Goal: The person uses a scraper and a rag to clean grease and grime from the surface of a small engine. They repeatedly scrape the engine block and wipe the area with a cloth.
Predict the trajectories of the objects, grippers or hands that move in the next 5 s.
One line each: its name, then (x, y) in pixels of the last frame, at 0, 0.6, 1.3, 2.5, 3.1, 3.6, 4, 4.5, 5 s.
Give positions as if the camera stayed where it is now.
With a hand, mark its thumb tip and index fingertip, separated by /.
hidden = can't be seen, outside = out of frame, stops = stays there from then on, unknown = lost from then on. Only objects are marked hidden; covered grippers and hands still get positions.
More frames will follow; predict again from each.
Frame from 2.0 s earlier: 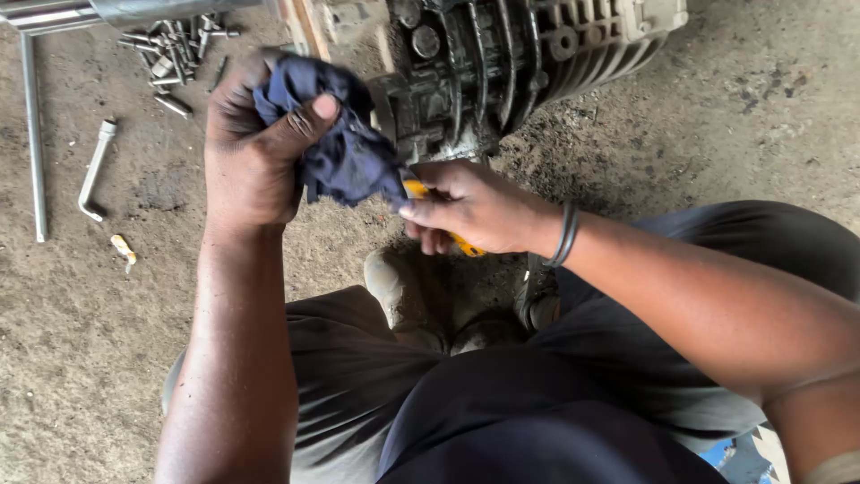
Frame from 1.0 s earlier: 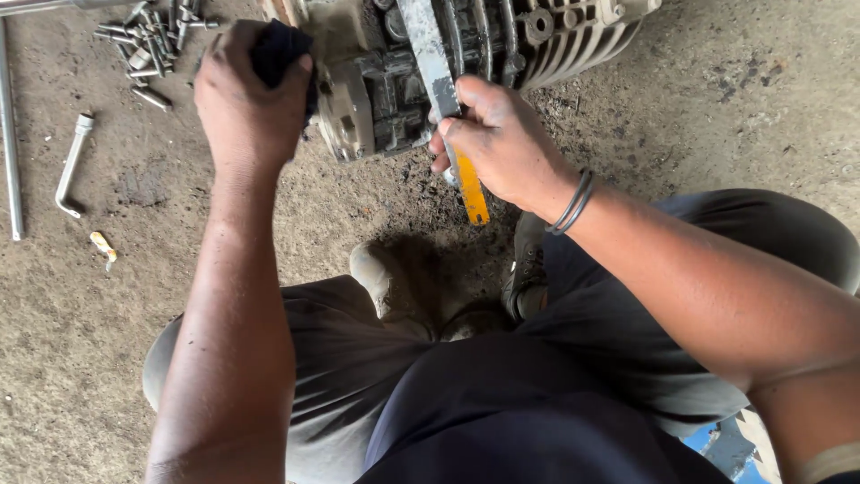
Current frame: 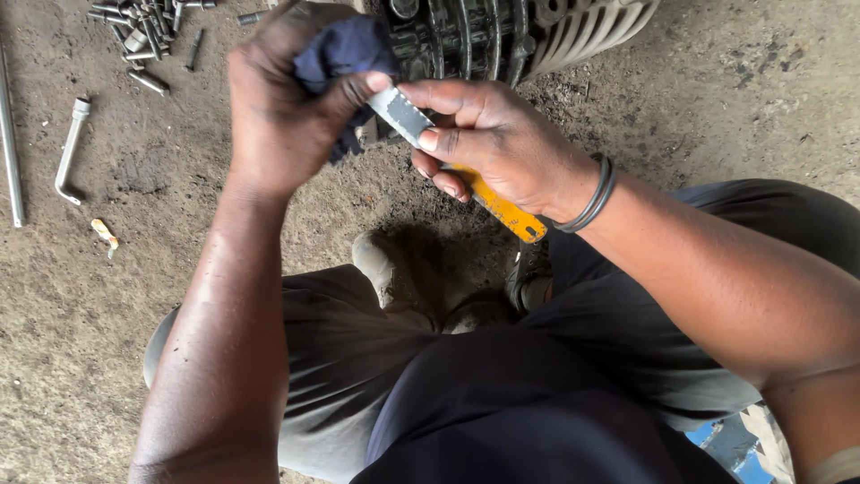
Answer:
dark blue rag: (344, 65) (365, 65) (196, 49) (292, 92) (304, 83) (307, 79) (303, 75) stops
yellow and steel scraper blade: (437, 145) (437, 143) (442, 109) (458, 173) (435, 193) (428, 180) (429, 169) (430, 178) (428, 157)
left hand: (389, 79)/(365, 39) (389, 104)/(325, 16) outside (281, 51)/(244, 15) (293, 48)/(264, 24) (297, 44)/(269, 16) (288, 42)/(270, 27) (275, 34)/(260, 27) (285, 46)/(267, 41)
right hand: (424, 139)/(384, 95) (418, 130)/(397, 124) (447, 109)/(411, 65) (423, 147)/(422, 152) (419, 152)/(415, 165) (411, 138)/(410, 154) (409, 124)/(406, 142) (400, 130)/(399, 147) (395, 108)/(399, 129)

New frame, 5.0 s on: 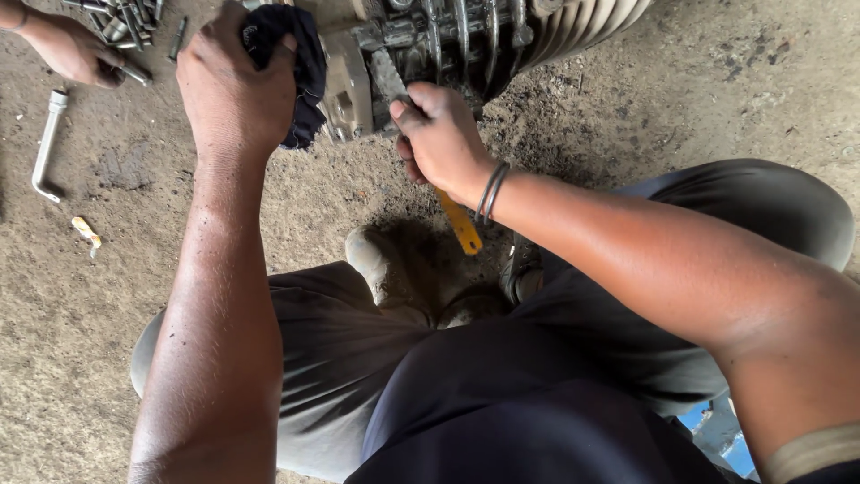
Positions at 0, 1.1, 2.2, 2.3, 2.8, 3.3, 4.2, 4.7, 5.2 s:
dark blue rag: (298, 70) (305, 82) (308, 79) (313, 78) (313, 77) (320, 70) (312, 75) (306, 82) (298, 85)
yellow and steel scraper blade: (425, 153) (531, 4) (494, 19) outside (479, 32) outside (493, 29) outside outside
left hand: (282, 43)/(264, 39) (294, 58)/(273, 54) (293, 51)/(281, 50) (290, 53)/(280, 51) (299, 39)/(286, 37) (296, 40)/(287, 40) (298, 29)/(293, 36) (283, 48)/(276, 42) (278, 42)/(273, 43)
right hand: (391, 105)/(396, 126) (419, 18)/(452, 30) (384, 42)/(423, 65) outside/(440, 8) (371, 62)/(403, 73) outside/(451, 16) (379, 49)/(409, 61) outside/(451, 13) outside/(455, 15)

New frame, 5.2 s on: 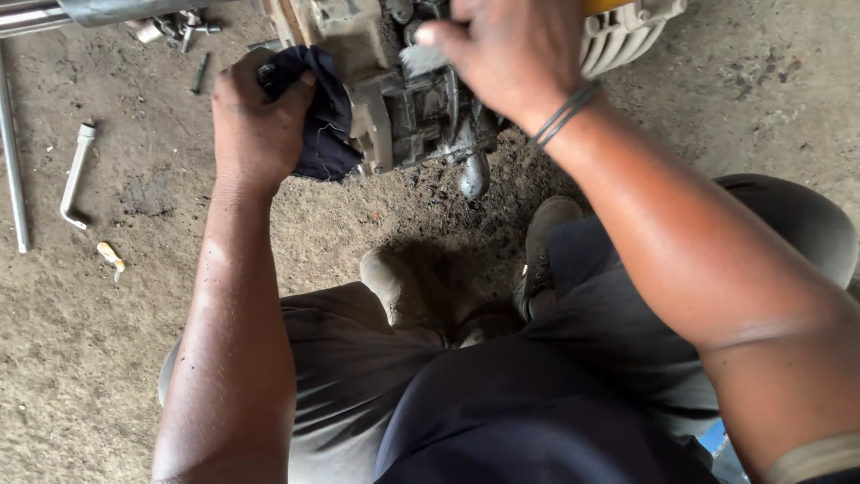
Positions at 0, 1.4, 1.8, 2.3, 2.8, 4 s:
dark blue rag: (321, 110) (333, 96) (332, 97) (324, 105) (324, 102) (278, 88)
yellow and steel scraper blade: (537, 19) (545, 18) (544, 36) (538, 19) (547, 25) (453, 20)
left hand: (304, 71)/(299, 72) (317, 64)/(309, 57) (319, 67)/(309, 51) (310, 71)/(301, 67) (312, 66)/(311, 58) (263, 54)/(249, 57)
right hand: (425, 27)/(470, 47) (435, 20)/(464, 50) (436, 27)/(450, 52) (423, 12)/(464, 45) (419, 22)/(468, 46) outside

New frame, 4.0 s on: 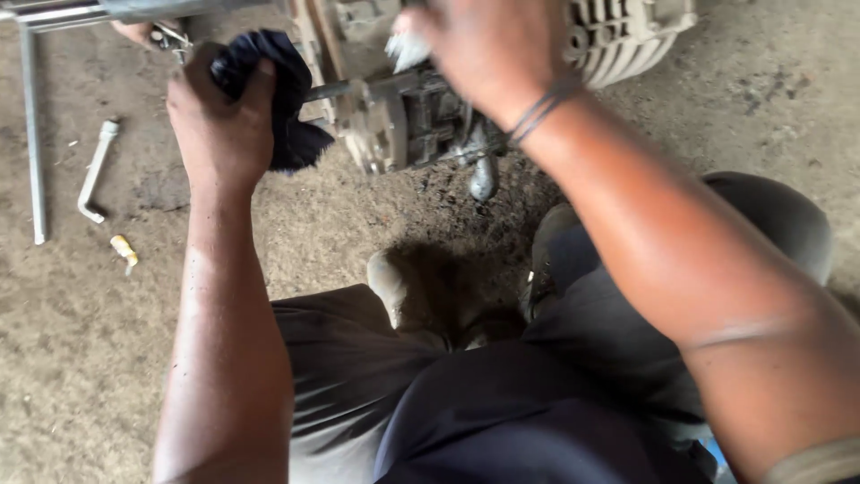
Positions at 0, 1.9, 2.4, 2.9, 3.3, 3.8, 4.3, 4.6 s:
dark blue rag: (282, 97) (339, 115) (266, 99) (316, 112) (318, 110) stops
yellow and steel scraper blade: (450, 30) (338, 21) (416, 40) (393, 33) (399, 46) (396, 47) (395, 47) (396, 56)
left hand: (267, 65)/(254, 68) (327, 77)/(323, 59) (253, 71)/(248, 67) (306, 83)/(289, 79) stops
right hand: (403, 2)/(416, 5) (408, 9)/(433, 33) (420, 29)/(414, 32) (398, 47)/(398, 57) (406, 25)/(395, 27) (411, 32)/(398, 36) (409, 22)/(406, 36) (408, 33)/(400, 42)

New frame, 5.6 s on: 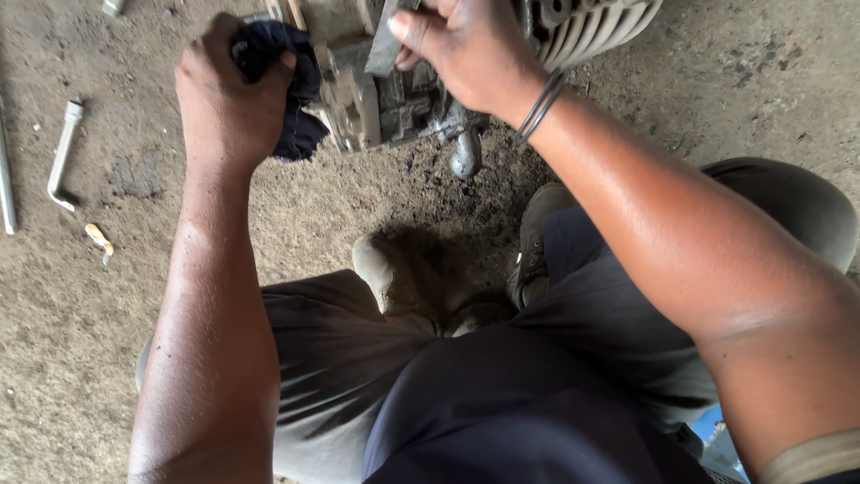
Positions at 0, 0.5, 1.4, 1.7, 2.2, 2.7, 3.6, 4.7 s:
dark blue rag: (297, 83) (296, 81) (298, 77) (298, 73) (297, 72) (296, 76) (296, 76) (295, 65)
yellow and steel scraper blade: (392, 24) (385, 33) (430, 32) (462, 51) (439, 124) (465, 113) (459, 66) (461, 86)
left hand: (279, 55)/(259, 49) (281, 57)/(264, 52) (282, 48)/(263, 50) (284, 48)/(263, 43) (283, 46)/(264, 39) (282, 47)/(265, 29) (280, 47)/(262, 34) (286, 40)/(259, 25)
right hand: (398, 22)/(390, 25) (391, 32)/(386, 39) (385, 72)/(393, 81) (382, 73)/(394, 85) (380, 109)/(400, 129) (386, 98)/(400, 106) (382, 94)/(396, 97) (386, 99)/(404, 112)

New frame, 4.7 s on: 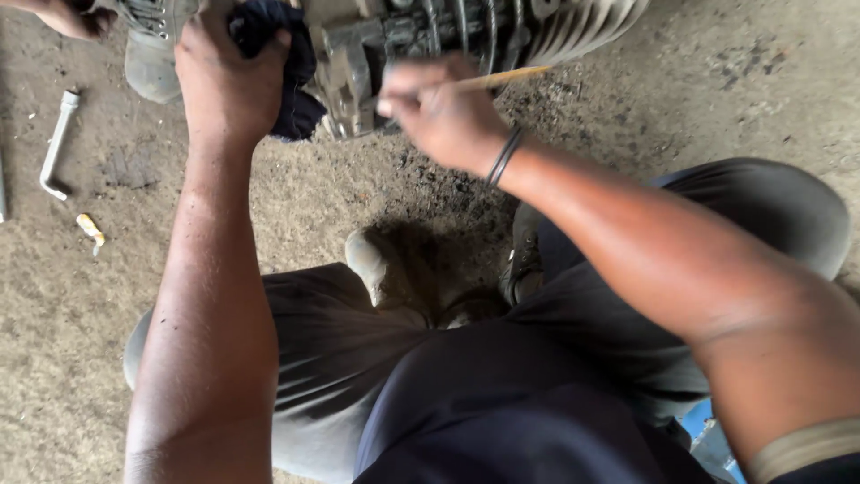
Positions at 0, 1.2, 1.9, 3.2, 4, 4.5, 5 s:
dark blue rag: (292, 65) (293, 76) (295, 82) (290, 81) stops
yellow and steel scraper blade: (454, 87) (472, 58) (442, 104) (452, 84) (413, 42) (419, 36) (446, 41)
right hand: (381, 98)/(398, 112) (391, 73)/(402, 88) (374, 120)/(394, 131) (376, 115)/(397, 125) (402, 60)/(401, 44) (405, 74)/(414, 70) (414, 76)/(415, 90)

